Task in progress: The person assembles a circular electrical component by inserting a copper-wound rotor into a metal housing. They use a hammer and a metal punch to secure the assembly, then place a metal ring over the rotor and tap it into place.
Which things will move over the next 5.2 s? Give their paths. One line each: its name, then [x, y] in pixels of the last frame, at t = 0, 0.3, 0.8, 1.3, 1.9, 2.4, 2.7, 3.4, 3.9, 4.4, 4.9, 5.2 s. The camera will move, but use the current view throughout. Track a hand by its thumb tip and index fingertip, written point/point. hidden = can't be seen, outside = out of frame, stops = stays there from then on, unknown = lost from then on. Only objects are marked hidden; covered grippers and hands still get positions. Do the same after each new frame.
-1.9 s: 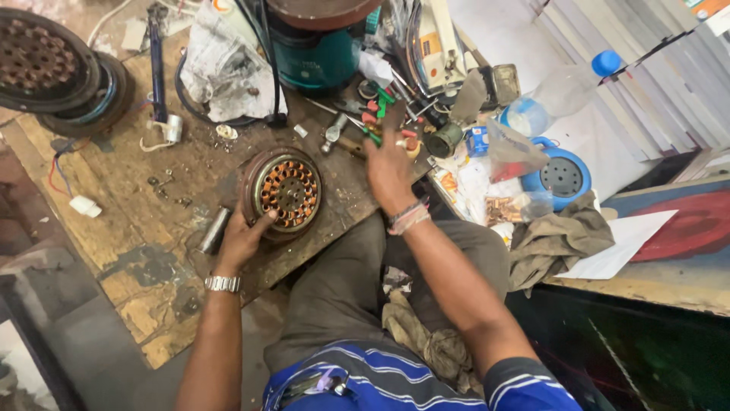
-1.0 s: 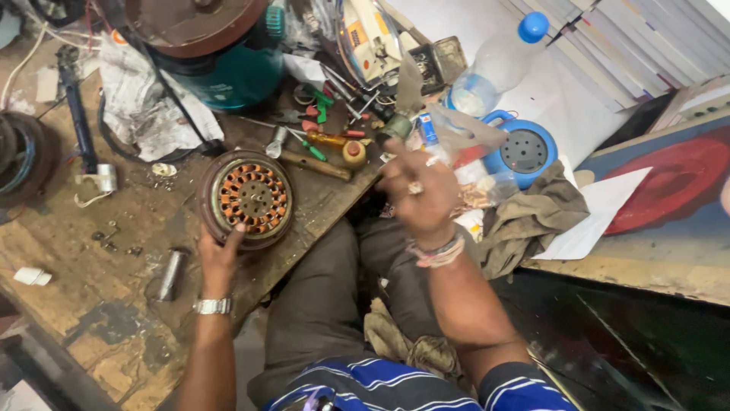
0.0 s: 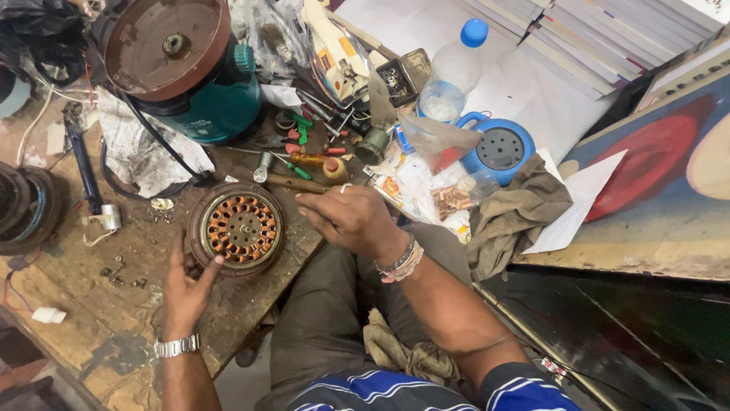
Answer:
copper-wound fan motor in brown housing: [236, 228] [241, 242] [238, 243] [233, 240] [243, 238] [245, 247] [250, 253] [160, 267] [215, 247] [263, 240] [277, 229] [273, 228]
round brown metal housing cover: [168, 46] [168, 46] [168, 46] [168, 46] [168, 46] [168, 46] [159, 52] [298, 251] [277, 236] [268, 236] [289, 219] [289, 225]
left hand: [221, 257]/[180, 227] [219, 253]/[178, 228] [214, 244]/[191, 229] [182, 242]/[198, 239] [216, 225]/[240, 219] [220, 223]/[252, 220] [232, 222]/[257, 221] [148, 257]/[177, 224] [173, 256]/[188, 220] [230, 241]/[244, 213] [241, 235]/[241, 212] [232, 234]/[239, 211]
right hand: [305, 213]/[301, 199] [301, 219]/[298, 208] [296, 233]/[288, 217] [294, 236]/[286, 221] [289, 241]/[283, 230] [247, 99]/[253, 96] [201, 43]/[210, 58] [278, 248]/[250, 221] [272, 206]/[260, 185] [272, 207]/[242, 210] [282, 208]/[254, 203] [260, 243]/[247, 212]

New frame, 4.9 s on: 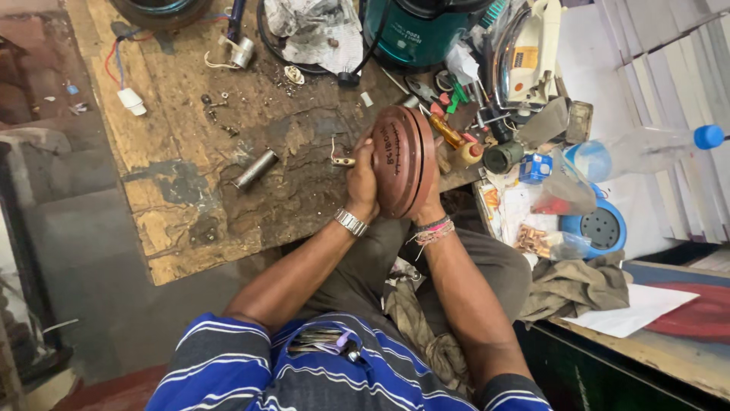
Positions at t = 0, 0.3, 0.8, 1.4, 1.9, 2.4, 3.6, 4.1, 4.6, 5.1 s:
copper-wound fan motor in brown housing: [395, 161] [392, 157] [361, 150] [363, 149] [364, 153] [372, 151] [384, 161] [385, 164] [383, 169] [387, 173]
round brown metal housing cover: [425, 160] [430, 165] [429, 177] [419, 150] [417, 136] [418, 152] [420, 156] [418, 166] [413, 170] [416, 173]
left hand: [368, 145]/[373, 127] [362, 139]/[372, 124] [334, 128]/[358, 129] [337, 129]/[362, 132] [341, 139]/[364, 133] [342, 134]/[361, 120] [355, 145]/[366, 120] [356, 144]/[367, 116] [357, 146]/[377, 118] [373, 151]/[389, 122]
right hand: [425, 148]/[398, 127] [388, 162]/[398, 130] [433, 159]/[434, 133] [448, 144]/[438, 117] [459, 137]/[428, 113] [440, 148]/[422, 123] [425, 155]/[402, 139] [419, 158]/[397, 139] [419, 174]/[400, 163] [413, 177]/[398, 166]

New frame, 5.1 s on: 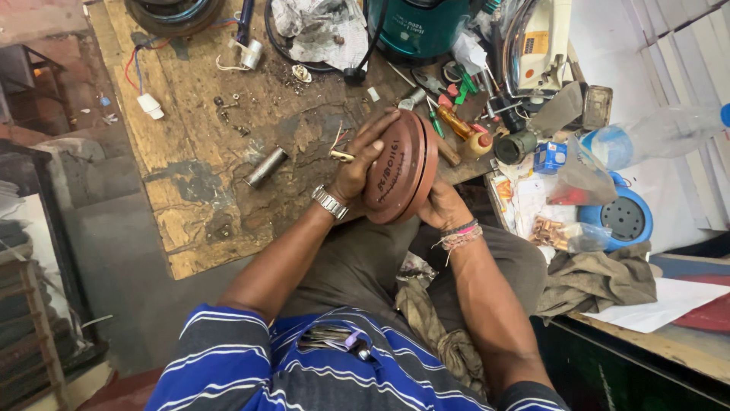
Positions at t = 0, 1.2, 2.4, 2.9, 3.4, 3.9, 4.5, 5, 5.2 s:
copper-wound fan motor in brown housing: [395, 167] [343, 152] [359, 151] [352, 146] [350, 149] [343, 152] [331, 150] [333, 144] [325, 139]
round brown metal housing cover: [425, 167] [351, 147] [378, 154] [371, 146] [371, 150] [407, 163] outside hidden hidden
left hand: [380, 145]/[396, 115] [354, 130]/[378, 125] [350, 138]/[341, 147] [360, 179]/[360, 100] [357, 186]/[356, 107] [339, 155]/[326, 93] [315, 137]/[302, 99] [317, 129]/[306, 93] [310, 125]/[298, 91]
right hand: [423, 171]/[408, 160] [414, 164]/[420, 139] [370, 170]/[394, 121] [362, 188]/[367, 108] [365, 194]/[365, 117] [431, 171]/[445, 122] outside [491, 37]/outside [454, 117]/[454, 96]

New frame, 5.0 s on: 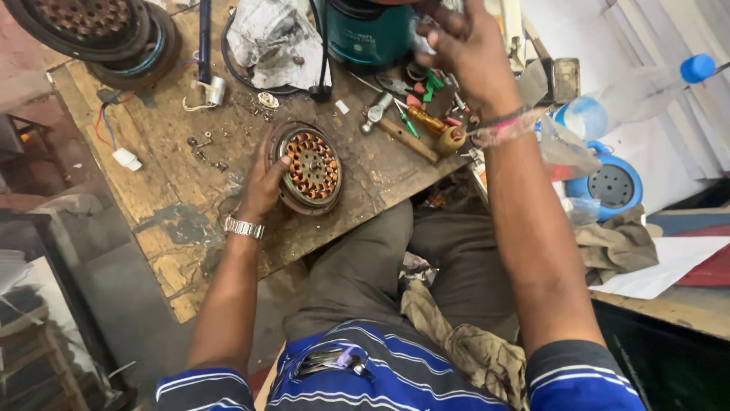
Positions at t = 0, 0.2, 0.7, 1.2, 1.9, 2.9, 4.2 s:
copper-wound fan motor in brown housing: [307, 168] [300, 164] [300, 167] [307, 164] [309, 166] [306, 163] [328, 139]
left hand: [288, 157]/[272, 124] [280, 155]/[265, 124] [284, 155]/[274, 131] [287, 153]/[276, 130] [290, 154]/[283, 129] [307, 204]/[253, 171] [333, 129]/[303, 98]
right hand: [432, 40]/outside [417, 121]/[413, 101] [313, 169]/[315, 156] [438, 184]/[443, 177] [574, 251]/[577, 244] [510, 226]/[518, 202] [404, 252]/[400, 230]

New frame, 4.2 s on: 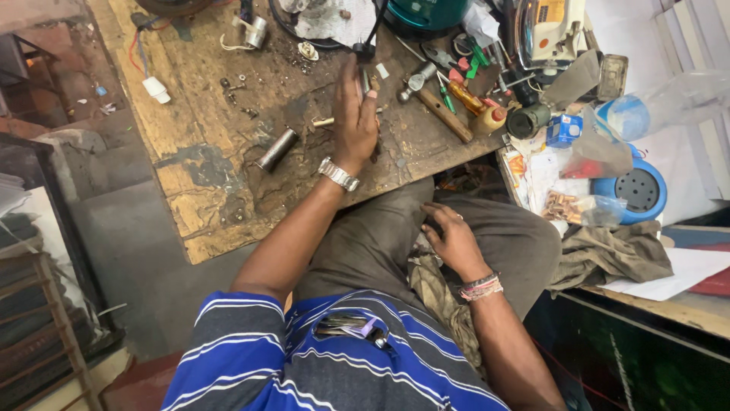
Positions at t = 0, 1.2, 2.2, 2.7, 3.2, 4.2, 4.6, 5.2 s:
copper-wound fan motor in brown housing: [364, 100] [357, 250] stops
left hand: [374, 89]/[350, 50] [321, 177]/[280, 142] [312, 165]/[278, 152] unknown
right hand: [423, 229]/[423, 206] [566, 235]/[574, 228] [554, 222]/[561, 224] [509, 390]/[522, 362] outside/[530, 369] [401, 257]/[406, 252] [418, 281]/[425, 275] [390, 257]/[400, 255]

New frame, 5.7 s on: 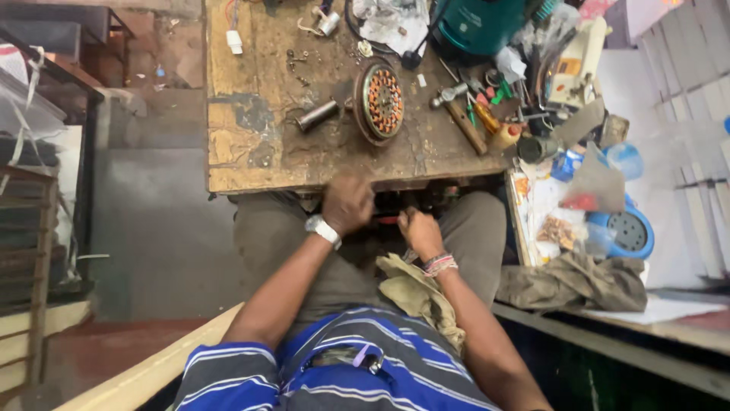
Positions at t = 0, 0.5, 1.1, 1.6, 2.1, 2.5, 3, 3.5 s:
copper-wound fan motor in brown housing: [379, 100] [379, 100] [357, 79] [357, 76] [365, 92] stops
wooden-handled ball-peen hammer: [462, 120] [462, 120] [462, 120] [462, 120] [448, 79] [442, 83] outside outside
red metal punch: [388, 219] [345, 171] [328, 75] [329, 83] [360, 53] [359, 40] [372, 41] [367, 39]
left hand: [371, 195]/[370, 176] [364, 174]/[353, 175] [355, 87]/[335, 74] [337, 61]/[331, 57] [364, 48]/[353, 23] [367, 38]/[355, 21] [387, 43]/[366, 20] [384, 42]/[364, 19]
right hand: [398, 212]/[404, 215] [399, 142]/[404, 122] [379, 115]/[380, 74] [414, 116]/[421, 79] [476, 109]/[481, 89] [456, 111]/[465, 81] [491, 52]/outside [461, 5]/outside

